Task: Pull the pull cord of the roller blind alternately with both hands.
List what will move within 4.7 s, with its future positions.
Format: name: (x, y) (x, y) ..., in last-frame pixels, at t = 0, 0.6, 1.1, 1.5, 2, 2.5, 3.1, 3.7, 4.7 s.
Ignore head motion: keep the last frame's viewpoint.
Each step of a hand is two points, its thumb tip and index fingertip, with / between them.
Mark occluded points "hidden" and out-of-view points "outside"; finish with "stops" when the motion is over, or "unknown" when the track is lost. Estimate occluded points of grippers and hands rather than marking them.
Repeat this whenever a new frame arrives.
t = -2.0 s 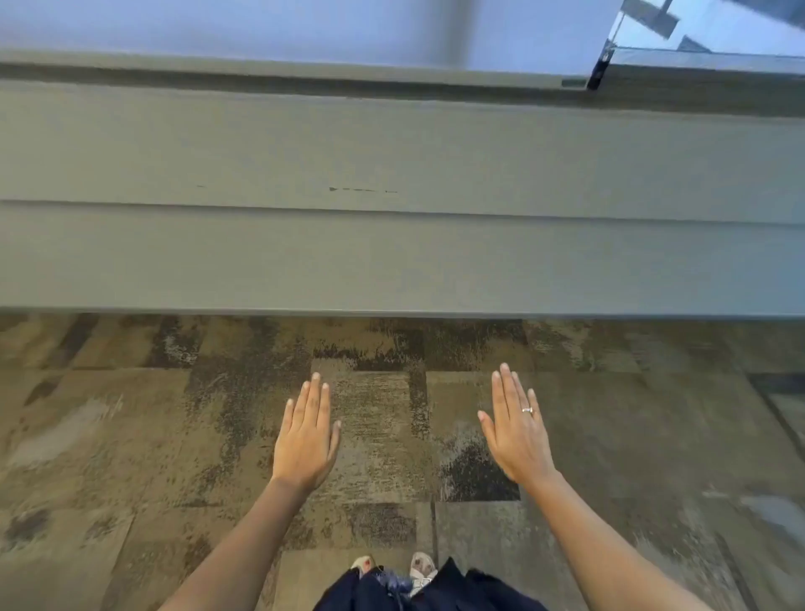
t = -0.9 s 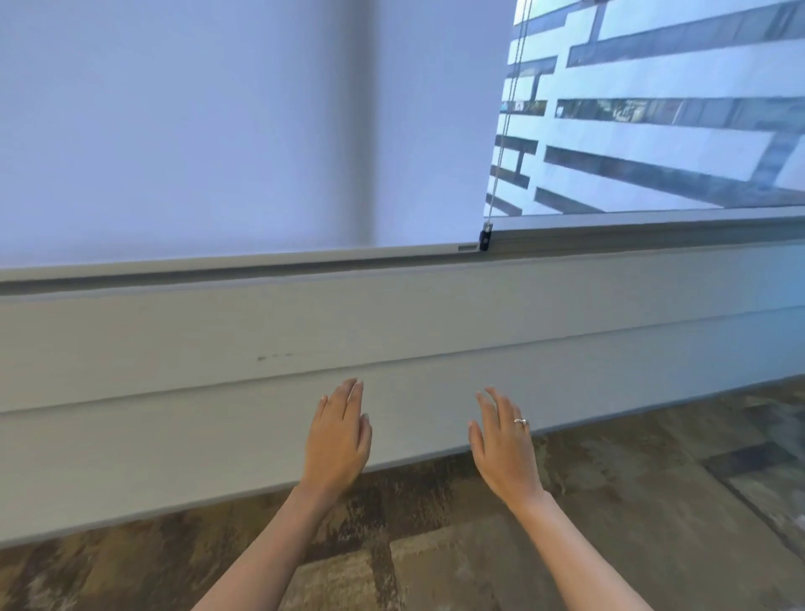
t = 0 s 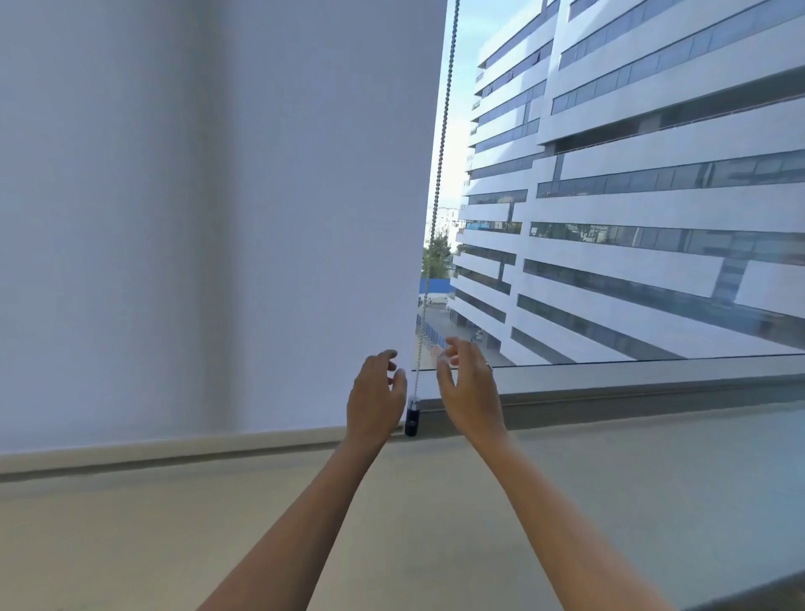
white roller blind: (214, 227) (214, 227) (214, 227) (214, 227) (275, 203) (258, 169) (261, 148) (227, 104) (228, 30)
beaded pull cord with black weight: (435, 217) (431, 238) (441, 227) (458, 221) (469, 221) (472, 211) (463, 197) (457, 190) (457, 175)
left hand: (398, 367)/(396, 350) (434, 307)/(420, 300) (430, 311)/(429, 320) (451, 318)/(448, 329) (455, 186)/(455, 190) (466, 147)/(464, 167) (463, 176)/(462, 196) (442, 285)/(447, 298) (458, 129)/(459, 141)
right hand: (441, 360)/(446, 344) (432, 269)/(431, 272) (431, 254)/(429, 263) (462, 188)/(448, 196) (467, 212)/(454, 223) (449, 296)/(440, 307) (485, 159)/(473, 166) (469, 95)/(457, 100) (447, 257)/(437, 263)

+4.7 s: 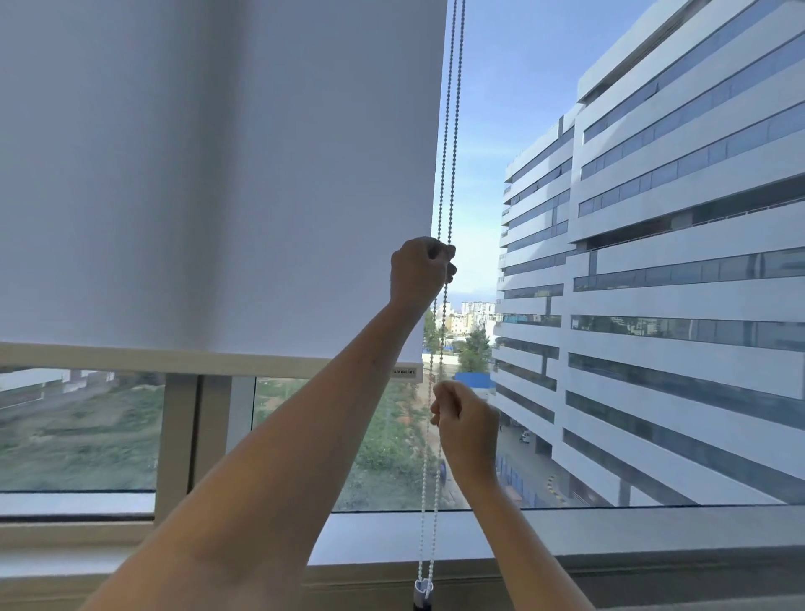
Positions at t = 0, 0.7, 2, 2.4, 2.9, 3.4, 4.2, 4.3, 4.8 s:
white roller blind: (216, 183) (196, 172) (184, 87) (169, 34) (173, 23) outside outside outside outside
beaded pull cord with black weight: (441, 302) (433, 298) (444, 291) (441, 286) (438, 292) (438, 288) (442, 285) (441, 284) (436, 287)
left hand: (447, 253)/(450, 264) (434, 289)/(441, 304) (435, 276)/(447, 292) (439, 271)/(443, 277) (437, 311)/(453, 315) (432, 392)/(446, 403) (427, 459)/(440, 463) (421, 408)/(439, 410) (441, 294)/(450, 300)
right hand: (442, 387)/(430, 394) (463, 266)/(457, 273) (451, 307)/(437, 309) (424, 409)/(411, 419) (427, 449)/(417, 453) (447, 232)/(440, 243) (456, 253)/(441, 247) (455, 270)/(441, 266) (442, 326)/(427, 329)

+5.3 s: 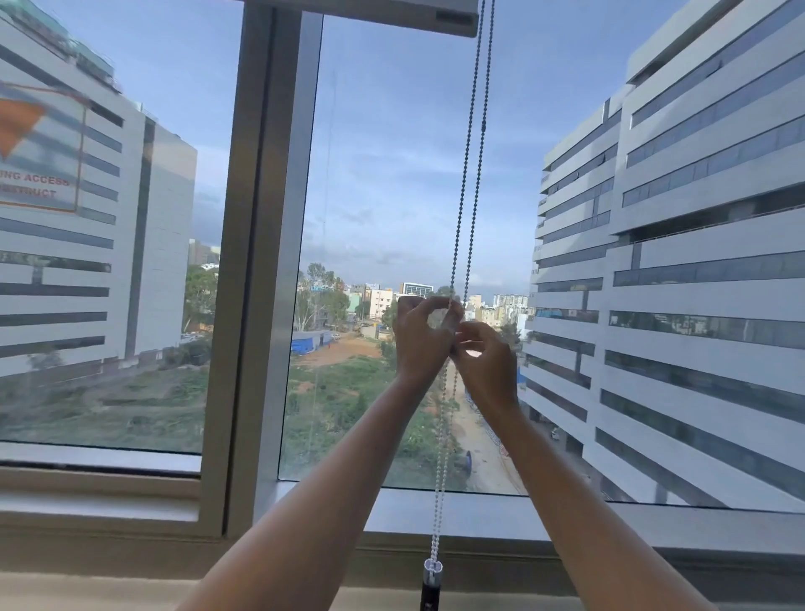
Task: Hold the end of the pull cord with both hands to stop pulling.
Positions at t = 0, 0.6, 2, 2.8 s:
beaded pull cord with black weight: (457, 305) (447, 348) (449, 387) (455, 372)
left hand: (456, 309)/(455, 308) (443, 503)/(447, 502) (432, 518)/(435, 542) (447, 525)/(441, 551)
right hand: (446, 340)/(455, 328) (421, 526)/(427, 500) (432, 531)/(418, 545) (433, 547)/(420, 556)

